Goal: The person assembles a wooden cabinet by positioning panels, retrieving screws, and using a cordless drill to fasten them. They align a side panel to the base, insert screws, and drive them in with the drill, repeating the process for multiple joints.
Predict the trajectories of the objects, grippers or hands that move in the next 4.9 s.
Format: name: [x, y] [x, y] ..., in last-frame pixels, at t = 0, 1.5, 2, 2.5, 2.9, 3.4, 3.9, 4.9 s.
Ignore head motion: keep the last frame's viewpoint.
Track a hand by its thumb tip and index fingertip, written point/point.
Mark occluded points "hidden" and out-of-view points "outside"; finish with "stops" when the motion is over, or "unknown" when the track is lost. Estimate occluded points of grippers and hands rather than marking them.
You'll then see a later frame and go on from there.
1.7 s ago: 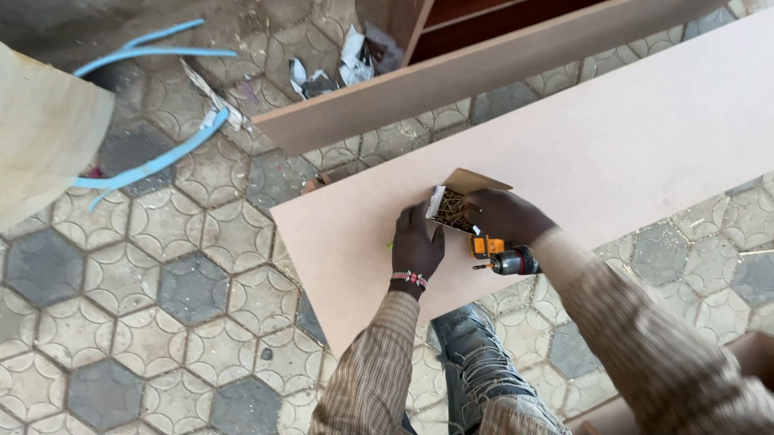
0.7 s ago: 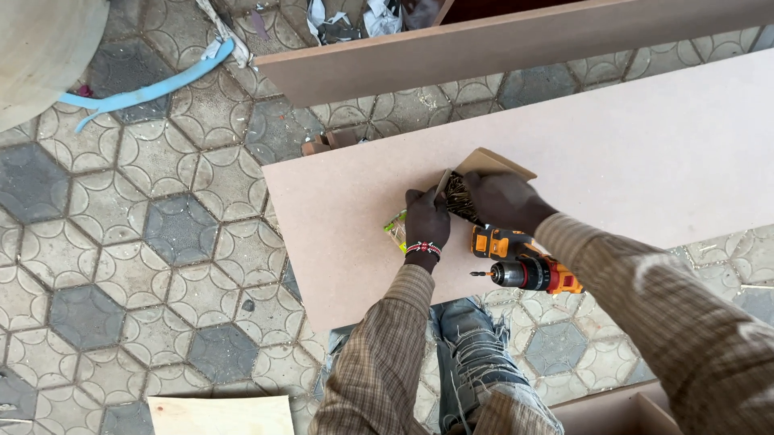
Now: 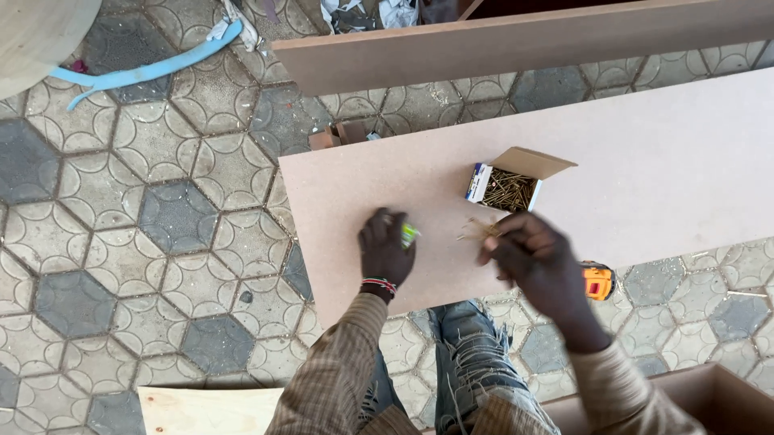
green toothpick packet: [409, 233] [360, 227] [365, 239] [355, 244] [347, 237] [360, 240] [349, 241] [333, 235]
small bunch of brass screws: [480, 231] [422, 207] stops
thin wooden toothpick: hidden [374, 250] [392, 255] [408, 261] [421, 264] [416, 231] [367, 261] [373, 267]
left hand: [412, 242]/[403, 214] [353, 199]/[361, 210] [362, 211]/[362, 213] [341, 212]/[337, 227] [344, 207]/[341, 222] [347, 209]/[355, 220] [343, 211]/[350, 219] [330, 206]/[336, 218]
right hand: [490, 241]/[494, 232] [381, 257]/[378, 268] [377, 251]/[373, 267] [372, 259]/[367, 275] [420, 267]/[413, 259] [407, 241]/[409, 248] [373, 268]/[367, 287] [380, 269]/[378, 284]

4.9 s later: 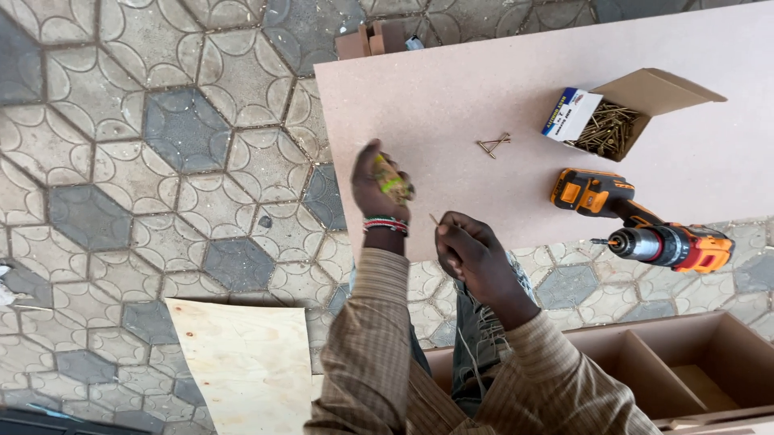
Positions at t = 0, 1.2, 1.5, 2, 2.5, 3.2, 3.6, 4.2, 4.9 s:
green toothpick packet: [391, 179] [411, 184] [409, 180] [423, 180] [406, 181] [547, 67] [496, 158] [422, 184] [421, 188]
small bunch of brass screws: [492, 144] [518, 138] [548, 139] stops
thin wooden toothpick: [434, 220] [436, 207] [437, 203] [445, 211] [454, 218] [525, 203] hidden hidden hidden
left hand: [384, 141]/[389, 156] [401, 136]/[414, 161] [392, 138]/[408, 158] [401, 140]/[417, 157] [393, 140]/[406, 162] [542, 81]/[545, 44] [508, 167]/[506, 156] [401, 132]/[416, 158] [398, 146]/[412, 162]
right hand: [443, 223]/[439, 240] [515, 152]/[511, 162] [457, 204]/[450, 211] [433, 209]/[437, 217] [461, 227]/[465, 232] [538, 188]/[528, 183] [529, 151]/[504, 178] [458, 205]/[448, 209] [451, 203]/[434, 227]

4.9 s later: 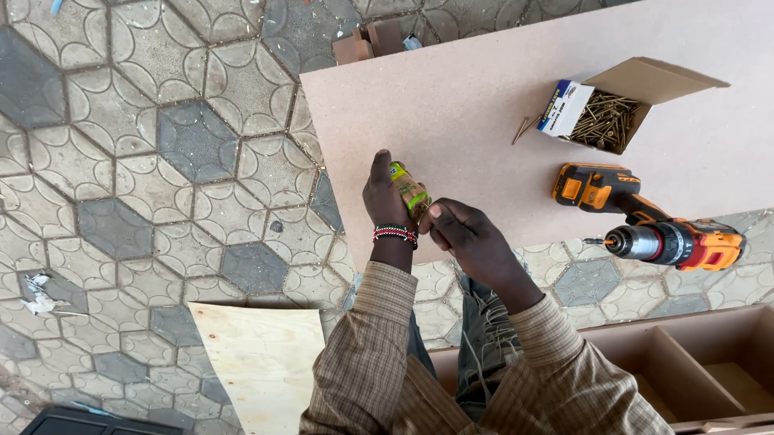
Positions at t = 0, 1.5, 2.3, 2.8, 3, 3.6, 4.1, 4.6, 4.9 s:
green toothpick packet: [410, 191] [426, 161] [472, 190] [431, 194] [428, 198] [440, 201] [434, 209] [454, 201] hidden
thin wooden toothpick: hidden [524, 184] [486, 202] [460, 215] [449, 220] hidden hidden hidden [517, 208]
left hand: [384, 151]/[401, 165] [487, 154]/[478, 148] [481, 194]/[477, 188] [433, 149]/[444, 167] [414, 156]/[428, 169] [417, 157]/[433, 173] [418, 174]/[431, 186] [446, 164]/[456, 179] [485, 152]/[474, 144]
right hand: [436, 206]/[420, 231] [524, 190]/[510, 198] [510, 189]/[530, 173] [465, 227]/[455, 242] [458, 228]/[443, 246] [464, 220]/[453, 243] [460, 215]/[453, 244] [488, 213]/[478, 247] [525, 214]/[496, 221]

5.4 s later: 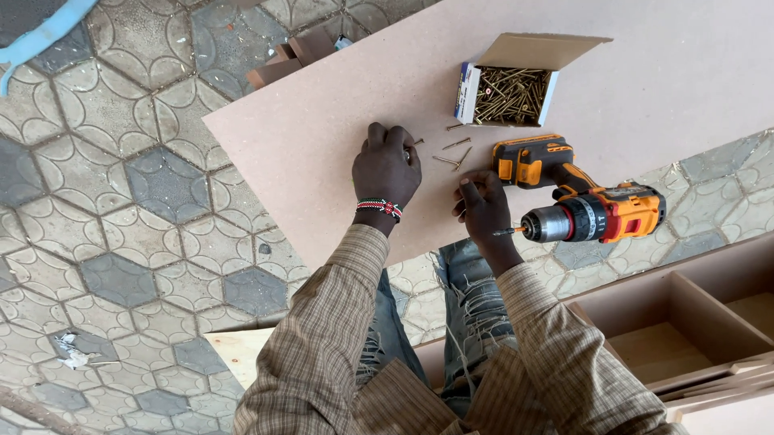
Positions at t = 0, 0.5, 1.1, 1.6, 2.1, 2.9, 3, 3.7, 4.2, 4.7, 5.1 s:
orange cordless drill: [580, 193] [577, 196] [565, 210] [516, 302] [326, 309] [361, 368] [367, 359] [355, 336] [349, 344] [352, 343] [355, 344]
single brass screw: [417, 141] [417, 141] [416, 163] [349, 204] [281, 245] [342, 293] [352, 288] [380, 250] [349, 269] stops
left hand: [409, 152]/[407, 147] [406, 150]/[386, 140] [401, 157]/[393, 164] [396, 179]/[402, 189] [269, 242]/[284, 235] [337, 279]/[341, 273] [357, 285]/[353, 266] [385, 256]/[383, 239] [352, 265]/[351, 253] stops
right hand: [463, 181]/[462, 183] [540, 217]/[540, 217] [591, 209]/[596, 215] [508, 307]/[529, 299] [346, 313]/[361, 317] [391, 365]/[363, 315] [392, 363]/[375, 321] [370, 347]/[372, 313] [364, 352]/[372, 325] [369, 353]/[373, 322] [370, 350]/[378, 323]

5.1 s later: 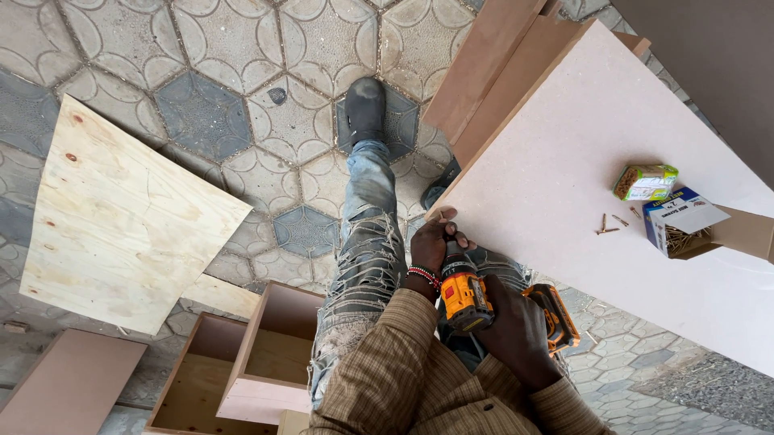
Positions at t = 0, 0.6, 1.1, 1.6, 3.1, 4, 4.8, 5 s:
orange cordless drill: [484, 304] [481, 303] [479, 300] [478, 298] [593, 252] stops
long pale MDF panel: [624, 210] [624, 210] [624, 210] [624, 210] [621, 207] [612, 188] [600, 194] [605, 195]
single brass screw: [441, 221] [441, 220] [441, 222] [439, 220] [455, 206] stops
left hand: [449, 221]/[456, 212] [451, 226]/[455, 212] [448, 221]/[454, 212] [433, 211]/[454, 213] [411, 189]/[465, 194] [452, 180]/[467, 180] [453, 195]/[454, 179] [454, 196]/[458, 181]
right hand: [464, 311]/[482, 294] [459, 313]/[479, 292] [459, 310]/[477, 287] [457, 308]/[474, 278] [690, 225]/[652, 225] [569, 9]/[579, 18] [600, 22]/[582, 30] [600, 23]/[582, 33]

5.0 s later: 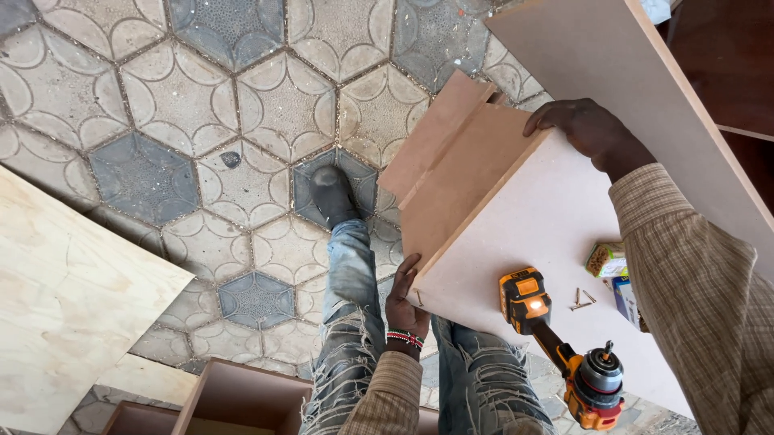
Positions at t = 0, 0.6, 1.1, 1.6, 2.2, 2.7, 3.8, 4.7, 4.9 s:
left hand: [411, 273]/[414, 257] [406, 272]/[409, 265] [393, 267]/[389, 251] [387, 262]/[408, 246] [391, 261]/[401, 250] [398, 263]/[405, 249] [403, 285]/[412, 267] [398, 271]/[404, 275] [398, 271]/[403, 276]
right hand: [538, 118]/[523, 125] [559, 129]/[533, 125] [563, 76]/[541, 100] [537, 102]/[550, 105] [539, 106]/[546, 108] [542, 108]/[542, 110] [537, 111]/[554, 105] [550, 111]/[556, 108] [547, 112]/[556, 110]

